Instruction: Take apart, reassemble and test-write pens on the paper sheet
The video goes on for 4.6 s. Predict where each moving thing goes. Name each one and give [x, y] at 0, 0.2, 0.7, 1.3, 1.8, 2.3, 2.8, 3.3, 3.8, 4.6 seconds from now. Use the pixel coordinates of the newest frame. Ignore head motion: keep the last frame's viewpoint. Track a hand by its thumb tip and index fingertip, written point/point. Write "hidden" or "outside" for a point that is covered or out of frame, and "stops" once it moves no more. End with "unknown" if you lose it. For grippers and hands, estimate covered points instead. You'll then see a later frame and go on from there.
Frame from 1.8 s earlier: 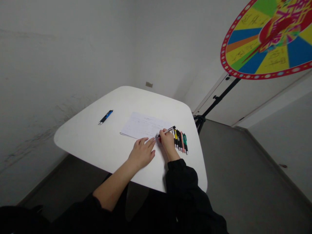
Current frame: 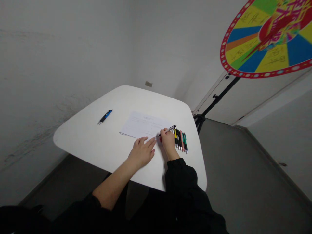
right hand: [162, 131]/[162, 136] [162, 131]/[162, 136] [163, 131]/[163, 136] [163, 131]/[162, 135] [162, 131]/[162, 136] [165, 128]/[165, 136] [167, 127]/[182, 121] [166, 126]/[184, 121] [166, 127]/[180, 120] [166, 126]/[181, 120]

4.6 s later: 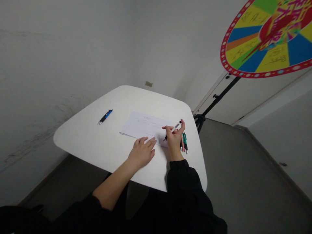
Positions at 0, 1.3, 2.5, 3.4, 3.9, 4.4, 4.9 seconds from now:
white pen with black grip: [173, 130] [180, 140] [188, 142] stops
left hand: [153, 149]/[157, 141] [153, 150]/[158, 142] [153, 150]/[157, 142] [153, 149]/[157, 140] [110, 119]/[113, 119] unknown
right hand: [167, 126]/[181, 120] [177, 139]/[184, 132] [187, 140]/[187, 139] [196, 140]/[191, 145] [204, 156]/[198, 152] [202, 159]/[197, 154] [199, 159]/[196, 154]

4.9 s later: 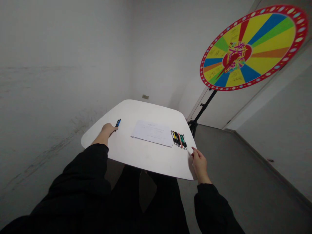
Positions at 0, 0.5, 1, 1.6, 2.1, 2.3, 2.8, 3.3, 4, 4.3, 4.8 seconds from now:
black pen: [117, 124] [123, 122] [132, 120] [141, 139] [144, 142] [147, 144] stops

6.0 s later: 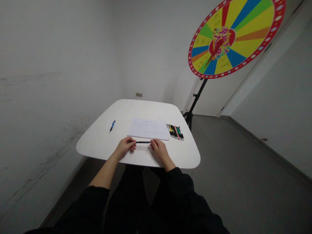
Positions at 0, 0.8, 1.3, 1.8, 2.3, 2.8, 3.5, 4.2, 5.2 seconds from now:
left hand: [137, 142]/[134, 143] [137, 143]/[134, 143] [137, 143]/[134, 143] [137, 142]/[134, 143] [139, 146]/[140, 144] stops
right hand: [151, 141]/[150, 144] [150, 144]/[149, 142] [150, 144]/[149, 146] [150, 143]/[149, 144] [148, 144]/[147, 145] [146, 145]/[146, 143] [146, 145]/[146, 145] [148, 143]/[147, 142] [150, 146]/[148, 144]

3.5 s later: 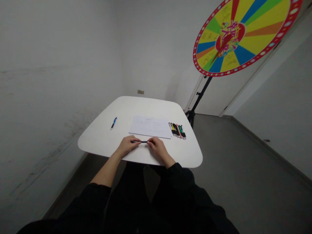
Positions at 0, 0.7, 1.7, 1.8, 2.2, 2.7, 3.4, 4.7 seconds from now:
left hand: [140, 143]/[141, 142] [139, 141]/[140, 140] [139, 142]/[141, 141] [139, 142]/[140, 141] [139, 142]/[140, 141] [140, 141]/[140, 141] [140, 146]/[149, 142] [140, 147]/[148, 143]

